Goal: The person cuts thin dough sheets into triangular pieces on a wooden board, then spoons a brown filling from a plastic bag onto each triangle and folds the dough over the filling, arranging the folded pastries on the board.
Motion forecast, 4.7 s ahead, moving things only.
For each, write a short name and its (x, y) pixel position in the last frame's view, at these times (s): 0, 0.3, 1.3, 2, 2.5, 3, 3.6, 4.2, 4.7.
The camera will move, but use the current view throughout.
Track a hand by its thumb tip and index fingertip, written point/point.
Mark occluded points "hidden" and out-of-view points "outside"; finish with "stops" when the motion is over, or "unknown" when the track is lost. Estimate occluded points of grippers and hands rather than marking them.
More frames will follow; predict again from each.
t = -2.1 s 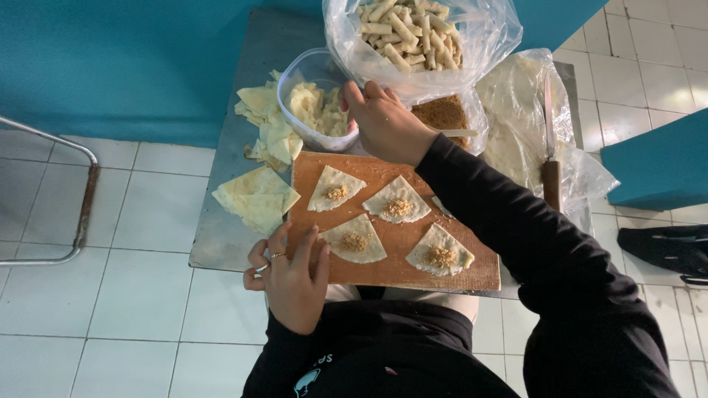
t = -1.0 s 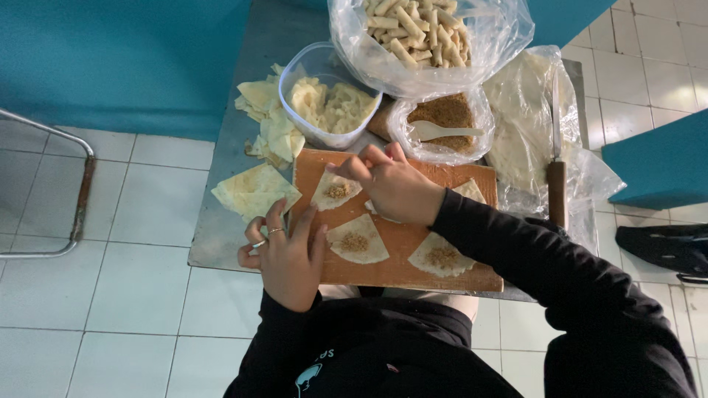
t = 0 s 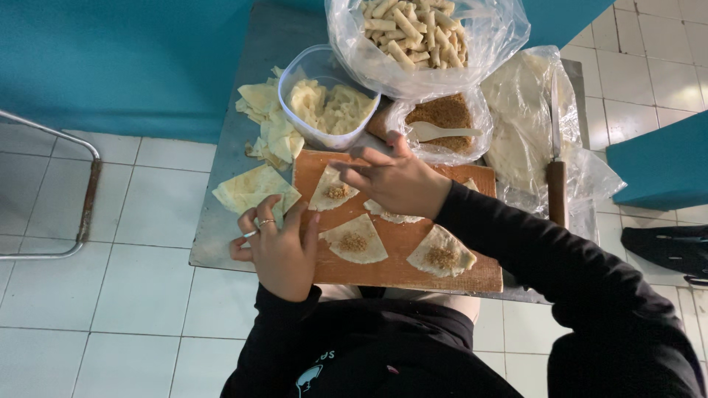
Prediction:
dough triangle with brown filling: (394, 212) (394, 212) (394, 212) (397, 202) (403, 202) (399, 205) (405, 192) stops
left hand: (318, 217)/(306, 208) (315, 214)/(305, 209) (352, 200)/(349, 194) (367, 206)/(368, 196) (389, 202)/(385, 193) (375, 223)/(396, 194) (386, 201)/(388, 186) (392, 200)/(390, 183) (381, 198)/(384, 199)
right hand: (361, 188)/(336, 167) (370, 193)/(335, 169) (415, 216)/(419, 205) (408, 211)/(414, 179) (405, 208)/(422, 161) (397, 231)/(401, 181) (402, 218)/(389, 187) (396, 206)/(382, 183) (396, 207)/(404, 153)

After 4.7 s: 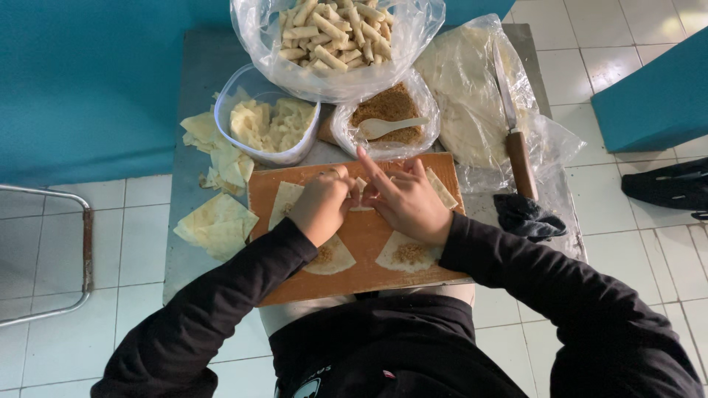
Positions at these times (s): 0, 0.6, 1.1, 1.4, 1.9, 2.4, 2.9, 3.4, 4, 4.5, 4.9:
dough triangle with brown filling: (361, 196) (362, 192) (359, 194) (360, 189) (357, 188) (358, 188) (358, 187) (357, 181) (355, 169) (369, 199) hidden
left hand: (351, 199)/(353, 200) (353, 205)/(357, 198) (365, 198)/(357, 191) (358, 196)/(356, 193) (359, 191)/(356, 186) (361, 189)/(358, 185) (361, 189)/(356, 186) (349, 179)/(354, 177) (341, 177)/(349, 158) (349, 257)/(344, 247) (379, 262)/(364, 250)
right hand: (367, 205)/(359, 151) (368, 213)/(365, 198) (366, 202)/(366, 196) (370, 204)/(363, 194) (373, 199)/(367, 190) (366, 202)/(366, 189) (367, 198)/(368, 185) (376, 192)/(362, 176) (373, 181)/(357, 165) (397, 177)/(383, 172) (436, 207)/(436, 193)

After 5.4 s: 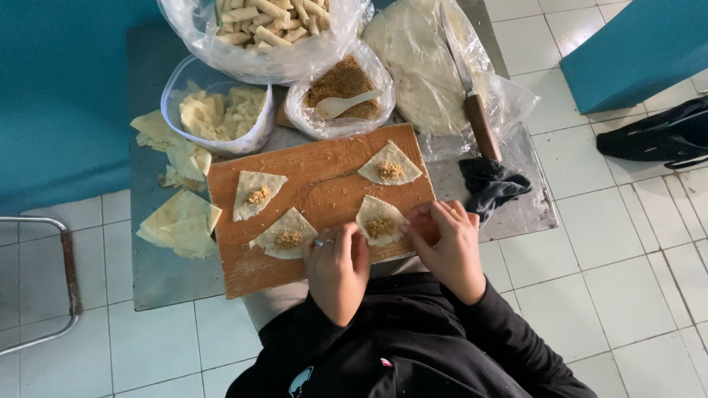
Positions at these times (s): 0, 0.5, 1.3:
left hand: (363, 237)/(357, 226) (369, 225)/(367, 211) (383, 243)/(386, 218)
right hand: (403, 229)/(414, 216) (401, 225)/(411, 197) (400, 223)/(412, 191)

